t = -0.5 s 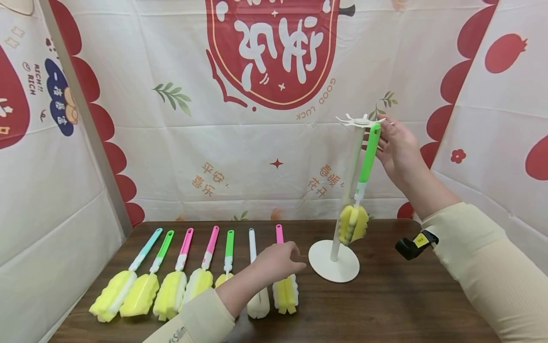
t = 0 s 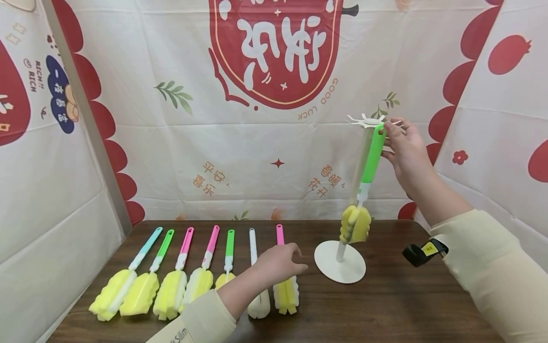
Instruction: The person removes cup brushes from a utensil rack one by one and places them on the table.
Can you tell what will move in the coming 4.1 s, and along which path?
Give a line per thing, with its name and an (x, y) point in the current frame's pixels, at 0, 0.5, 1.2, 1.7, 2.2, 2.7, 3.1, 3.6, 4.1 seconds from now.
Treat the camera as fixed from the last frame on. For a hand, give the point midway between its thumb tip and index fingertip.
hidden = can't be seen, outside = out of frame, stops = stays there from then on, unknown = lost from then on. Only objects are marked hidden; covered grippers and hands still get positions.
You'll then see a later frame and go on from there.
white utensil rack: (354, 202) (359, 203) (367, 203) stops
left hand: (312, 264) (313, 265) (314, 262) (324, 252) (334, 242) (347, 230) (354, 217) (365, 209) (370, 197)
right hand: (395, 122) (404, 122) (409, 121) (411, 118) (403, 117) (405, 120) stops

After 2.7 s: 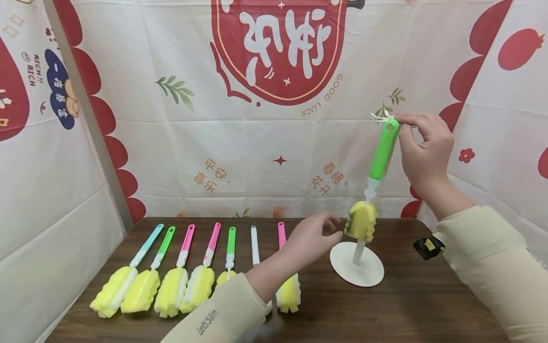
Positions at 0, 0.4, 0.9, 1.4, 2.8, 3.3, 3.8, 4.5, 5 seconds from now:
green-handled yellow sponge brush: (373, 182) (373, 182) (374, 184) (377, 182) (371, 188) (368, 195) (357, 200) (341, 216) (326, 215)
left hand: (350, 229) (358, 216) (369, 209) (375, 196) (380, 189) (379, 195) (370, 200) (353, 214) (338, 210)

